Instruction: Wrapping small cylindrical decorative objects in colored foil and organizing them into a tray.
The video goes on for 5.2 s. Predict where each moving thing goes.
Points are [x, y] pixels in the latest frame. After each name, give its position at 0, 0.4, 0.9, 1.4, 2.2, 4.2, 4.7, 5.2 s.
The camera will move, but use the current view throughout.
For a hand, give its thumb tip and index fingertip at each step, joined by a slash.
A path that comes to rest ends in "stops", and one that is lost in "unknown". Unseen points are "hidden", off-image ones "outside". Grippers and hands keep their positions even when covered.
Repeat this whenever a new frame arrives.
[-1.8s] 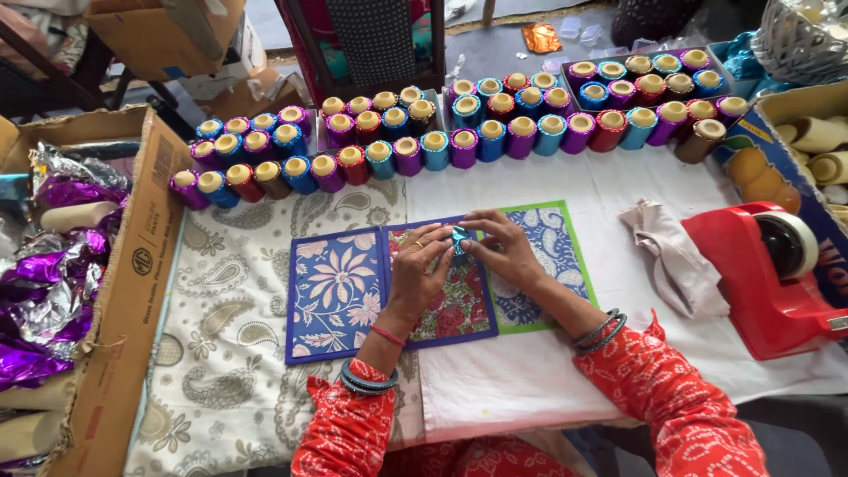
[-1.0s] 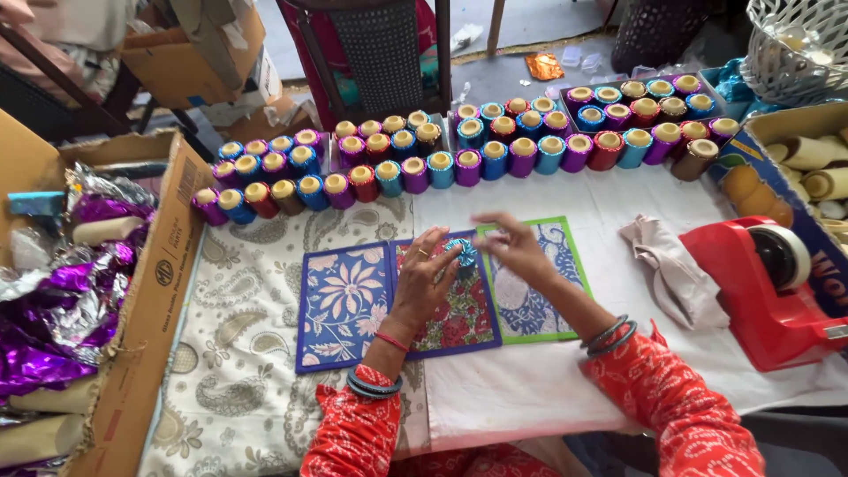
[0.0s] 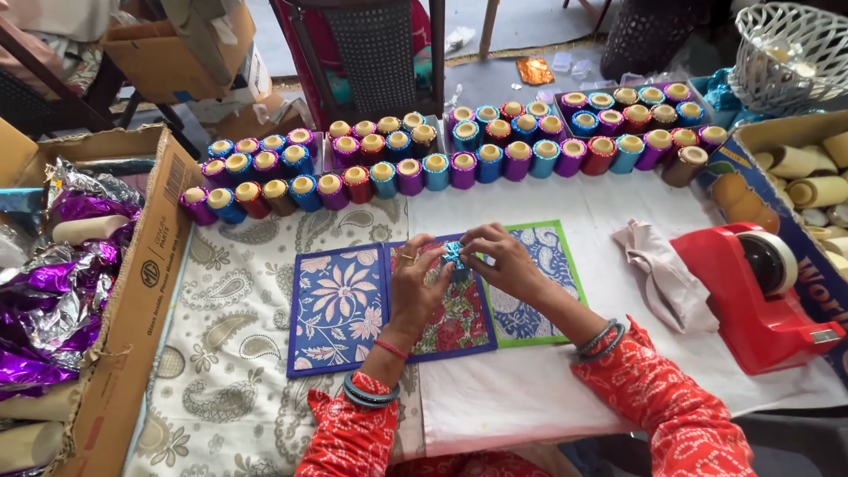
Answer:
right hand: [463, 262]/[465, 256] [463, 269]/[464, 262] [462, 268]/[461, 255] [469, 259]/[467, 248] [477, 253]/[482, 222] unknown

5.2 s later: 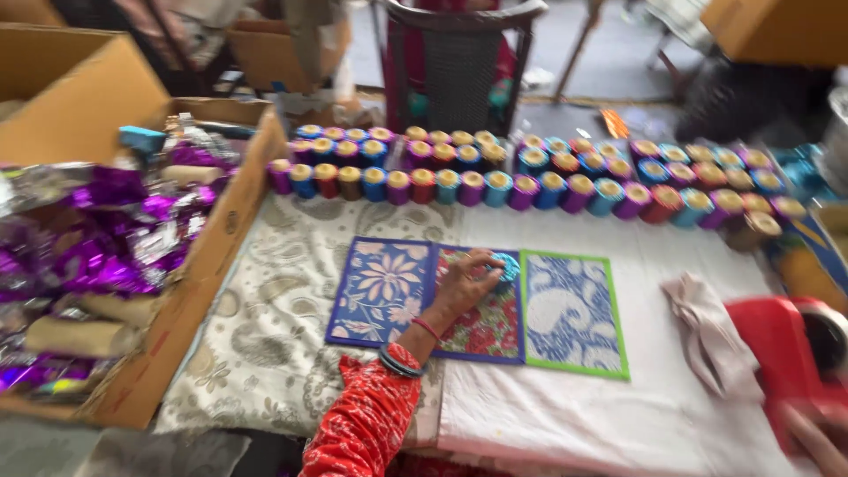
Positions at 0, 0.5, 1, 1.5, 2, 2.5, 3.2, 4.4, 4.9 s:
left hand: [499, 273]/[500, 263] [502, 275]/[504, 264] [502, 280]/[504, 264] [505, 279]/[506, 267] [507, 283]/[505, 264] [473, 252]/[484, 255] [503, 277]/[500, 257] [508, 286]/[508, 274] [510, 286]/[496, 251]
right hand: [771, 393]/[764, 387] [519, 265]/[525, 274] [504, 267]/[511, 266] [507, 274]/[532, 254] [512, 299]/[523, 252] [513, 296]/[534, 237] [506, 296]/[521, 251] [517, 267]/[519, 254] [512, 269]/[518, 269]

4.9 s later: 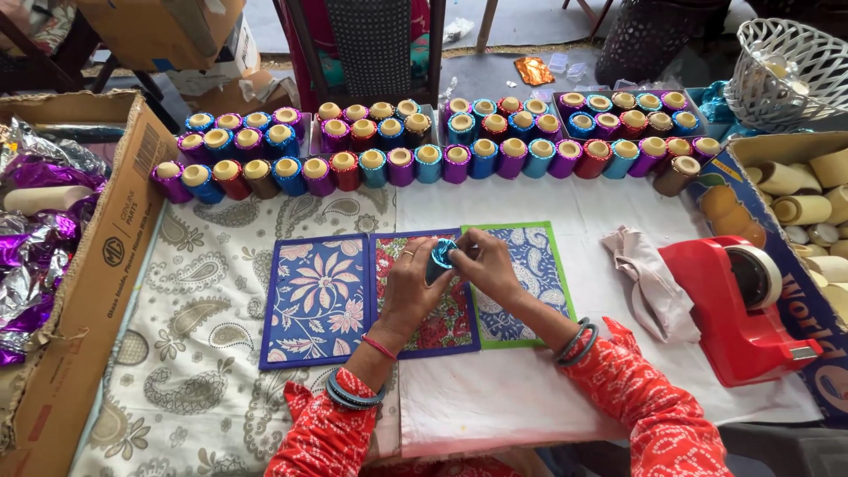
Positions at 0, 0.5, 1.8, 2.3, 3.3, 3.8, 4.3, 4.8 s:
left hand: [454, 272]/[434, 238] [456, 277]/[438, 235] [438, 270]/[425, 235] [456, 284]/[447, 263] [441, 277]/[423, 239] [436, 276]/[423, 233] [436, 281]/[425, 237] [430, 285]/[420, 240]
right hand: [455, 251]/[460, 250] [451, 251]/[460, 251] [440, 270]/[434, 254] [475, 294]/[472, 276] outside outside outside outside

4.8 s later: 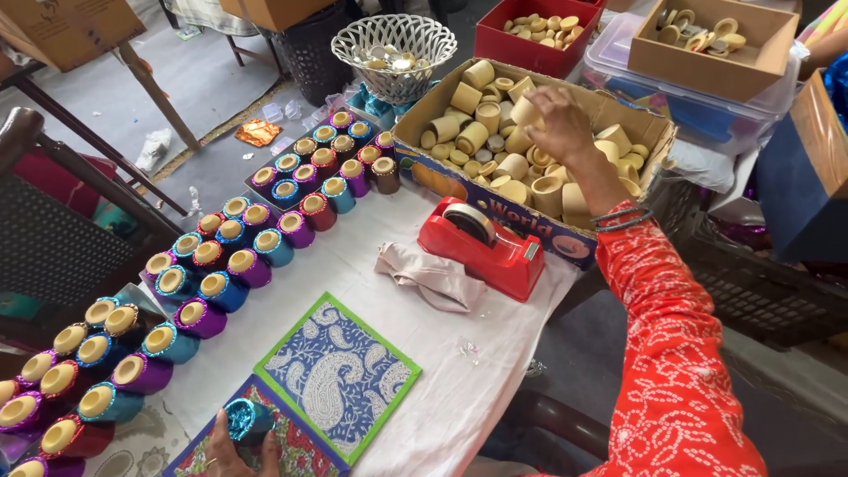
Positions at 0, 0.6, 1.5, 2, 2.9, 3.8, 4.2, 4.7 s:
light blue foil-wrapped cylinder: [246, 420] [246, 425] [237, 429] [232, 428] [238, 424] [230, 431] [229, 428] [238, 419]
round wooden lid: hidden [508, 157] [473, 162] [451, 166] [219, 425] [220, 428] [219, 427] [234, 412]
left hand: [270, 435]/[219, 412] [268, 430]/[217, 414] [269, 435]/[209, 422] [262, 426]/[182, 423] [263, 423]/[198, 415] stops
right hand: [522, 141]/[525, 110] [510, 162]/[504, 142] [530, 175]/[536, 160] [467, 168]/[453, 159] [215, 419]/[219, 408] [237, 427]/[228, 422] [234, 430]/[225, 428] [249, 431]/[211, 400]

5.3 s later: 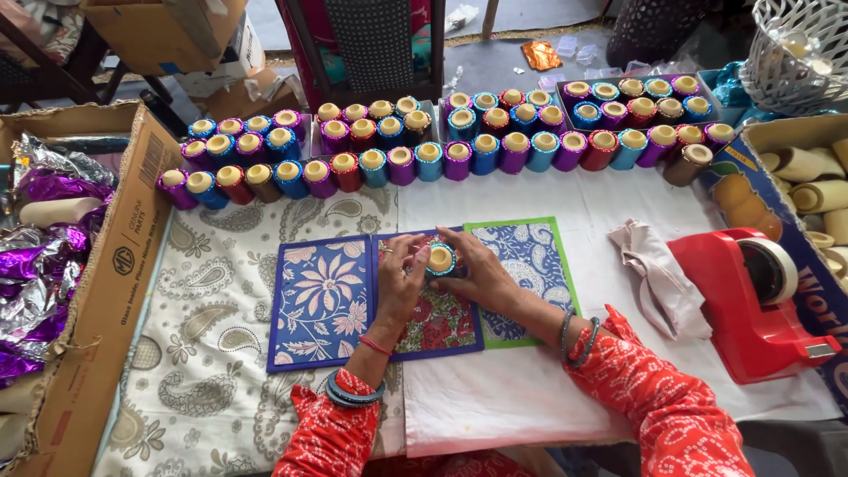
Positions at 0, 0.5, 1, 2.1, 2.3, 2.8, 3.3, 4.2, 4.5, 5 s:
light blue foil-wrapped cylinder: [443, 262] [444, 264] [442, 263] [441, 263] [442, 263] [480, 251] [495, 251] [610, 198] [651, 168] [653, 163]
round wooden lid: [441, 258] [442, 260] [441, 257] [441, 256] [442, 256] [479, 244] [496, 235] [614, 190] [660, 158] [661, 155]
left hand: [424, 249]/[424, 237] [427, 254]/[428, 249] [395, 242]/[403, 226] [466, 290]/[422, 229] [466, 276]/[431, 225] [498, 265]/[465, 215] [502, 288]/[477, 231] [493, 281]/[479, 240] [491, 281]/[483, 249] [490, 281]/[486, 252]
right hand: [435, 286]/[440, 225] [436, 281]/[436, 243] [438, 286]/[442, 221] [492, 291]/[484, 226] [491, 290]/[491, 228] [487, 287]/[502, 224] [495, 272]/[514, 215] [600, 218]/[615, 179] [643, 189]/[661, 146] [645, 181]/[668, 142]

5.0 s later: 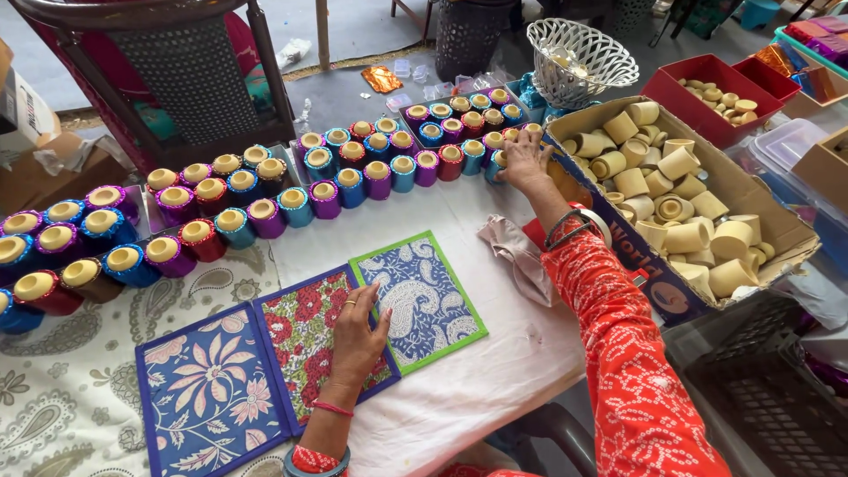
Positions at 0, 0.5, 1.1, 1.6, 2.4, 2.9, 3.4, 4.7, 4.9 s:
pale pink cloth: [518, 258] [518, 258] [518, 258] [518, 258] [518, 258] [518, 258] [518, 258] [490, 247] [469, 235]
left hand: [389, 309]/[378, 282] [387, 312]/[377, 285] [387, 312]/[377, 287] [386, 312]/[377, 289] [388, 310]/[380, 290] [388, 307]/[382, 286] [391, 308]/[383, 288] [377, 305]/[353, 276] [376, 305]/[350, 272]
right hand: [495, 181]/[503, 147] [524, 156]/[516, 135] [521, 168]/[514, 143] [495, 181]/[501, 149] [551, 138]/[595, 93] [505, 250]/[492, 229] [673, 218]/[683, 190] [493, 264]/[487, 239] [470, 257]/[463, 241]

